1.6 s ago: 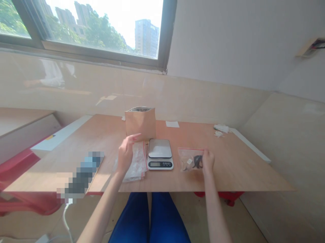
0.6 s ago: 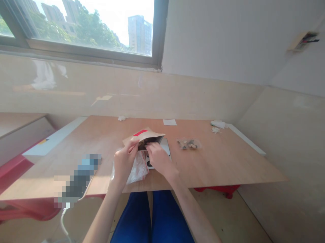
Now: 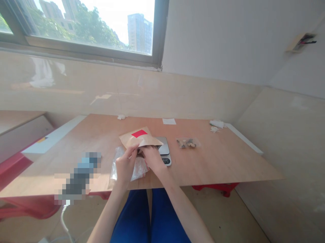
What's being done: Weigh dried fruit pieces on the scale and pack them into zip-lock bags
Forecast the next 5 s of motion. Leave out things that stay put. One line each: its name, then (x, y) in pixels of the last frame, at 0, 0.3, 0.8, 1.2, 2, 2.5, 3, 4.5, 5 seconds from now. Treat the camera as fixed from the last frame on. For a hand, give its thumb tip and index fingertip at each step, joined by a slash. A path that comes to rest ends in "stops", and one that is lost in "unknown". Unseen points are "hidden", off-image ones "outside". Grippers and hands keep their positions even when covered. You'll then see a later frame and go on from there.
pale rounded dried fruit slice: hidden (147, 145) (169, 144) (161, 141) stops
left hand: (136, 150)/(138, 146) (136, 147)/(138, 143) (128, 145)/(128, 141) (124, 146)/(124, 142) (125, 146)/(126, 142) (128, 146)/(129, 143) (127, 146)/(128, 143) (129, 152)/(130, 147) (130, 151)/(131, 146)
right hand: (140, 150)/(136, 148) (148, 153)/(140, 152) (167, 152)/(168, 153) (155, 144)/(156, 139) (159, 146)/(154, 143) (132, 158)/(134, 150) (139, 156)/(134, 156) unknown

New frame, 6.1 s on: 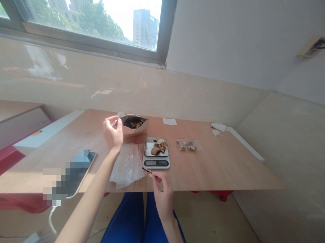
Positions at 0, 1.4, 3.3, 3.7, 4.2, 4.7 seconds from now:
kraft paper pouch with red label: (133, 126) (131, 117) (131, 117) (132, 117) (136, 136) (136, 137)
pale flat dried fruit slice: (147, 171) (184, 159) stops
left hand: (118, 119)/(116, 116) (133, 157)/(134, 152) unknown
right hand: (155, 177)/(152, 175) (151, 173)/(146, 171) (170, 152)/(166, 146) (180, 173)/(175, 169) (141, 153)/(134, 143) (138, 143)/(132, 141)

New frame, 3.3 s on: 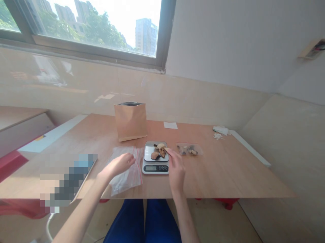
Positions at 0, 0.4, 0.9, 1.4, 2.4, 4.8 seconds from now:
kraft paper pouch with red label: (131, 122) (132, 122) (136, 140) stops
right hand: (170, 157)/(166, 150) (181, 179)/(176, 175) (140, 158)/(134, 148) (138, 147)/(132, 145) (143, 156)/(137, 154) (136, 146)/(132, 143)

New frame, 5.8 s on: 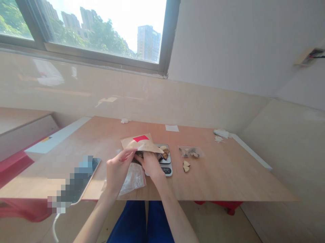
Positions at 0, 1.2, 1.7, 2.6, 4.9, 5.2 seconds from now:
kraft paper pouch with red label: (141, 145) (140, 143) (135, 129) (133, 126) stops
clear zip-lock bag with red seal: hidden hidden hidden (128, 167) (134, 154) (134, 154)
dark round dried fruit slice: hidden hidden (156, 145) (152, 150) stops
left hand: (134, 153)/(136, 151) (133, 148)/(134, 146) (119, 118)/(117, 114) (136, 168)/(134, 173) (122, 155)/(129, 156) (122, 154)/(127, 157)
right hand: (135, 154)/(137, 144) (144, 155)/(140, 153) (155, 145)/(154, 146) (146, 175)/(144, 172) (179, 170)/(175, 168) (159, 160)/(159, 152)

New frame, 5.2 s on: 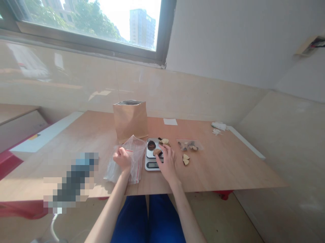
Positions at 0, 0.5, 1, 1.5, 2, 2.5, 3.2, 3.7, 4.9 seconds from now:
clear zip-lock bag with red seal: (133, 149) (136, 151) (128, 145) (126, 157) (125, 158) (125, 159) (125, 159) (135, 154) (141, 151)
pale flat dried fruit slice: (186, 160) (186, 160) (186, 160) (185, 158) (155, 149) stops
brown dark-edged dried fruit slice: (158, 153) (185, 152) (196, 160) (193, 159) stops
orange-brown curled dried fruit pieces: (166, 148) (166, 148) (166, 148) (166, 148) (166, 148) (166, 148) (166, 148) (166, 148) (167, 142)
left hand: (120, 150)/(125, 152) (128, 150)/(126, 158) (127, 136)/(119, 145) (133, 156)/(133, 162) (133, 156)/(133, 162) (132, 156)/(132, 163) (132, 156)/(131, 162) (140, 155)/(136, 163) (136, 144)/(134, 152)
right hand: (158, 155)/(159, 146) (183, 152)/(182, 148) (194, 160)/(193, 156) (186, 162)/(181, 158) (157, 153)/(152, 151) (184, 164)/(179, 163) (181, 166)/(176, 166) (150, 160)/(149, 157) (168, 140)/(168, 137)

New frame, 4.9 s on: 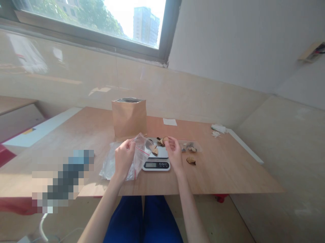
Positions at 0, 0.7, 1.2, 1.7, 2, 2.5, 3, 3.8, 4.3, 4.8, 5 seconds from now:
clear zip-lock bag with red seal: (139, 151) (136, 148) (135, 145) (135, 149) (137, 151) (140, 154) (143, 152) (153, 158) (152, 161) (153, 167) (152, 167)
pale flat dried fruit slice: (154, 151) (154, 151) (147, 156) (138, 162) (141, 161) (144, 164) hidden hidden hidden hidden hidden
dark round dried fruit slice: (149, 144) (149, 144) (149, 144) (150, 138) (138, 142) (141, 150) (142, 148) (149, 159) hidden hidden hidden
pale rounded dried fruit slice: (164, 141) (164, 141) (164, 141) (164, 141) (164, 141) (161, 139) (150, 146) (162, 157) (162, 160) (162, 165) (163, 165)
orange-brown curled dried fruit pieces: (166, 142) (137, 150) (134, 148) (135, 151) hidden hidden hidden hidden hidden hidden hidden
left hand: (133, 143)/(131, 151) (124, 144)/(130, 143) (127, 144)/(126, 138) (127, 146)/(126, 141) (130, 146)/(132, 147) (130, 148)/(131, 157) (132, 150)/(136, 150) (136, 149)/(138, 150) (136, 147)/(138, 153) (136, 155)/(140, 158) (137, 156)/(140, 159)
right hand: (167, 141)/(167, 137) (155, 153)/(152, 150) (157, 132)/(153, 130) (152, 139)/(150, 137) (148, 135)/(146, 132) (158, 141)/(157, 136) (146, 155)/(155, 139) (170, 150)/(161, 152) (173, 150)/(163, 154) (171, 156)/(166, 159) (172, 157)/(166, 161)

